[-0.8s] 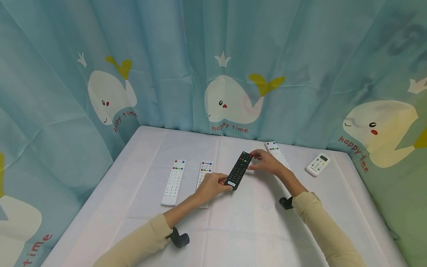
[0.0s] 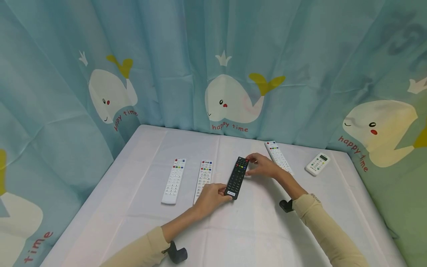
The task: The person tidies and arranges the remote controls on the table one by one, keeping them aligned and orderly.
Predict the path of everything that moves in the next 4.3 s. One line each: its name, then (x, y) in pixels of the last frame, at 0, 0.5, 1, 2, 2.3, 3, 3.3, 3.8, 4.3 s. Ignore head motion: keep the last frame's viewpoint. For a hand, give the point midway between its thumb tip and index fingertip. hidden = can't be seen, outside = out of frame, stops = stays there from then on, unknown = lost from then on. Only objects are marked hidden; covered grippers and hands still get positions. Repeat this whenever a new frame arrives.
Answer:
black remote control: (236, 177) (235, 182) (233, 185) (231, 186) stops
left hand: (231, 194) (230, 200) (230, 203) (227, 204) (227, 204) (225, 203) (225, 203) (225, 202) (222, 196)
right hand: (246, 167) (243, 170) (242, 172) (238, 174) stops

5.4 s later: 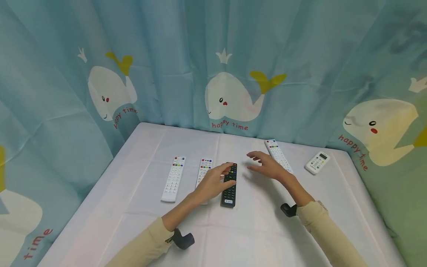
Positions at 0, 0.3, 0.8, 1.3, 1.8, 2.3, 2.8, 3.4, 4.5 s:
left hand: (234, 173) (239, 169) (246, 165) (253, 163) (264, 164) (270, 164) (277, 166) stops
right hand: (248, 161) (254, 160) (263, 157) (274, 159) (283, 160) (288, 163) (288, 166) (285, 167) (283, 167)

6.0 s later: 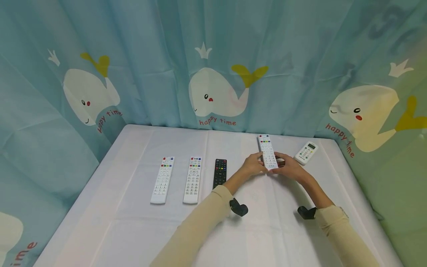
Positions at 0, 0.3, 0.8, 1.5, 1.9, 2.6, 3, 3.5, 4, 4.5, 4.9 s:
long white remote control: (268, 151) (267, 151) (268, 151) (265, 152) (262, 153) (258, 159) (258, 165) (257, 172) (256, 175) (253, 179) (253, 181)
left hand: (264, 161) (264, 161) (264, 161) (262, 162) (259, 164) (255, 171) (254, 176) (253, 183) (252, 188) (249, 191) (248, 194)
right hand: (272, 162) (272, 162) (271, 162) (269, 163) (267, 165) (263, 171) (263, 176) (262, 183) (261, 188) (258, 192) (257, 194)

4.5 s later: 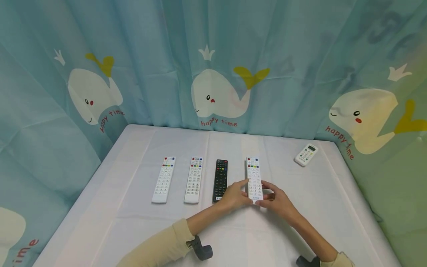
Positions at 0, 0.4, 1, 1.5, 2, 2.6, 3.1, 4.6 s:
left hand: (250, 192) (249, 194) (248, 196) (248, 196) (247, 196) (246, 196) (247, 194) (269, 172)
right hand: (259, 193) (258, 195) (257, 197) (257, 197) (256, 197) (255, 197) (255, 198) (281, 174)

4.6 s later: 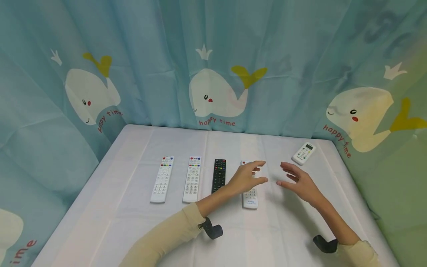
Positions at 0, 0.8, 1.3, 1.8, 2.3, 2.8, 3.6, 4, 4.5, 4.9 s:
left hand: (267, 171) (282, 167) (287, 166) (291, 165) (294, 164) (293, 164) (296, 161) stops
right hand: (279, 173) (301, 159) (311, 154) (315, 153) (318, 155) (319, 154) (316, 151) stops

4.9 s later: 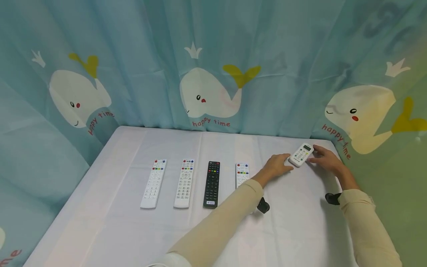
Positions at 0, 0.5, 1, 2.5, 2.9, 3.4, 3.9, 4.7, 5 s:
small white remote with display: (301, 154) (301, 155) (298, 159) (297, 159) (294, 161) (291, 165) (288, 172) (280, 180) (278, 181)
left hand: (292, 161) (293, 163) (292, 167) (291, 167) (289, 172) (287, 177) (283, 185) (277, 193) (275, 195)
right hand: (311, 153) (310, 153) (308, 156) (306, 156) (303, 157) (299, 161) (295, 166) (285, 172) (283, 174)

